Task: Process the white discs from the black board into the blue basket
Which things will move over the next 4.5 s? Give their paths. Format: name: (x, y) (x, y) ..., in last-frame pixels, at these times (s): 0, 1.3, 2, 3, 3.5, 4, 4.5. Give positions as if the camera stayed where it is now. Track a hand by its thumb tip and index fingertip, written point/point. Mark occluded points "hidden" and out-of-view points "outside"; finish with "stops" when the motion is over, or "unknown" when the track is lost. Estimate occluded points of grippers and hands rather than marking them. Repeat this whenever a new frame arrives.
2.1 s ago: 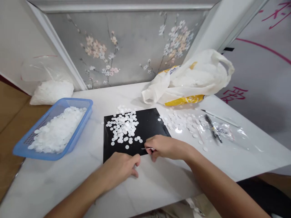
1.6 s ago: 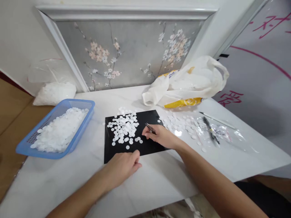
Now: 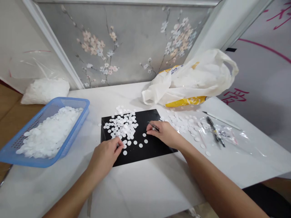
small metal thread snips: (153, 126) (148, 135) (143, 138) (142, 136) (139, 139) stops
handful of white discs: hidden (150, 138) (144, 141) hidden hidden hidden hidden
left hand: (121, 145)/(120, 150) (121, 149)/(120, 152) (125, 149)/(122, 150) (130, 148)/(127, 149) (129, 144)/(127, 157) (127, 142)/(125, 157) (126, 143)/(126, 154)
right hand: (148, 132)/(148, 133) (147, 144)/(148, 142) (141, 146)/(143, 146) (134, 143)/(137, 145) (130, 152)/(135, 150) (130, 150)/(135, 148) (127, 148)/(132, 148)

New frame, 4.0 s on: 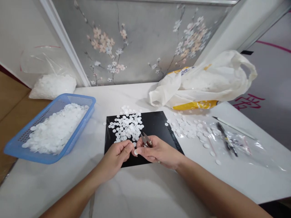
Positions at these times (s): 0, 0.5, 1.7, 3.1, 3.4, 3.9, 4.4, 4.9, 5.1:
small metal thread snips: (147, 140) (146, 139) (141, 141) (189, 120) (147, 138) (143, 139) (141, 139) (148, 138) (151, 134)
single white disc: (135, 152) (134, 149) (133, 145) hidden hidden hidden hidden hidden hidden
left hand: (134, 143)/(130, 158) (133, 144)/(132, 155) (124, 136)/(127, 140) (126, 147)/(127, 147) (127, 148)/(127, 150) (126, 145)/(127, 144) (127, 146)/(127, 144) (127, 143)/(124, 146) (125, 138)/(122, 145)
right hand: (137, 152)/(141, 150) (134, 149)/(138, 149) (136, 144)/(132, 144) (180, 123)/(180, 126) (143, 138)/(138, 137) (139, 141)/(135, 140) (138, 140)/(136, 143) (145, 141)/(146, 144) (147, 135)/(146, 139)

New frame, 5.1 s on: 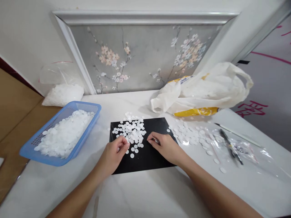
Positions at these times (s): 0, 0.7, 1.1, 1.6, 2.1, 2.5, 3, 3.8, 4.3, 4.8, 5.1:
small metal thread snips: (155, 140) (153, 140) (151, 141) (145, 143) (142, 145) (139, 146) hidden hidden (145, 146) (144, 144) (133, 147)
handful of white discs: (123, 148) (114, 147) (116, 149) (119, 148) (122, 148) (124, 148) (117, 148) (116, 147) (115, 147) stops
left hand: (129, 143)/(126, 149) (120, 139)/(118, 141) (123, 136)/(118, 145) (131, 150)/(132, 151) (130, 153)/(131, 159) (129, 148)/(130, 152) (132, 146)/(125, 153) (130, 145)/(130, 142) (129, 145)/(130, 145) (129, 144)/(128, 145) (128, 143)/(127, 143)
right hand: (150, 141)/(150, 144) (147, 145)/(150, 144) (142, 143)/(146, 147) (143, 144)/(143, 146) (139, 147)/(137, 149) (138, 146)/(137, 149) (138, 148)/(134, 151) (139, 152)/(135, 153) (138, 149)/(137, 151) (141, 151)/(139, 152) (132, 158)/(132, 157)

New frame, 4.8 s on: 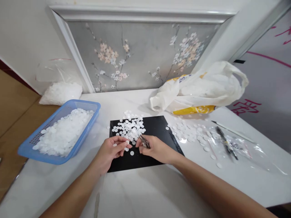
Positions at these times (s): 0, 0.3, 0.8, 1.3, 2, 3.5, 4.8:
small metal thread snips: (144, 141) (133, 145) (138, 145) (149, 144) (151, 146) hidden hidden
handful of white discs: (115, 145) (114, 144) hidden hidden (119, 147) (119, 151) (119, 151)
handful of white discs: hidden (136, 149) (139, 149) (145, 144) (147, 145) hidden hidden
left hand: (130, 141)/(128, 142) (128, 141)/(127, 141) (128, 142)/(128, 142) (131, 144)/(133, 143) (132, 144)/(133, 142) (134, 146)/(135, 150) (134, 146)/(135, 150)
right hand: (141, 148)/(139, 149) (132, 156)/(132, 154) (134, 153)/(137, 152) (144, 131)/(140, 141) (143, 133)/(138, 142) (139, 148)/(132, 143) (139, 149)/(132, 144)

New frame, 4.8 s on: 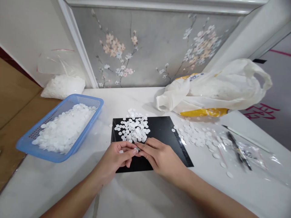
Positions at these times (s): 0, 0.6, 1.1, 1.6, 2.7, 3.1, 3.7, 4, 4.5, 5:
small metal thread snips: hidden (142, 141) (91, 112) hidden (179, 142) (165, 151) (153, 146) (147, 143) hidden hidden
handful of white discs: (121, 151) (121, 151) (57, 122) hidden hidden hidden hidden hidden hidden hidden
left hand: (138, 148)/(138, 152) (138, 149)/(139, 150) (66, 117)/(69, 116) (38, 113)/(55, 119) (182, 191)/(167, 152) (176, 181)/(183, 179) (139, 121)/(138, 111) (143, 143)/(146, 129) (133, 129)/(128, 117) (130, 121)/(130, 114)
right hand: (143, 151)/(135, 144) (145, 145)/(141, 144) (86, 114)/(86, 126) unknown

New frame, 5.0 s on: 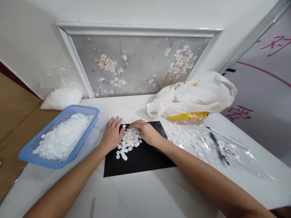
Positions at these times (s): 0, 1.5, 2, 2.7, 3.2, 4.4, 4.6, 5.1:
small metal thread snips: hidden hidden (146, 136) hidden hidden (154, 152) (156, 148) (158, 144)
left hand: (124, 128)/(124, 122) (139, 147)/(138, 133) (138, 158)/(139, 135) (155, 198)/(152, 159) outside/(190, 201) (136, 157)/(138, 150) (138, 156)/(140, 150) (141, 150)/(143, 152)
right hand: (140, 128)/(129, 128) (126, 120)/(126, 117) (143, 141)/(143, 143) (183, 186)/(167, 195) (166, 151)/(161, 153) (148, 156)/(147, 156) (150, 151)/(153, 155) (153, 148)/(153, 150)

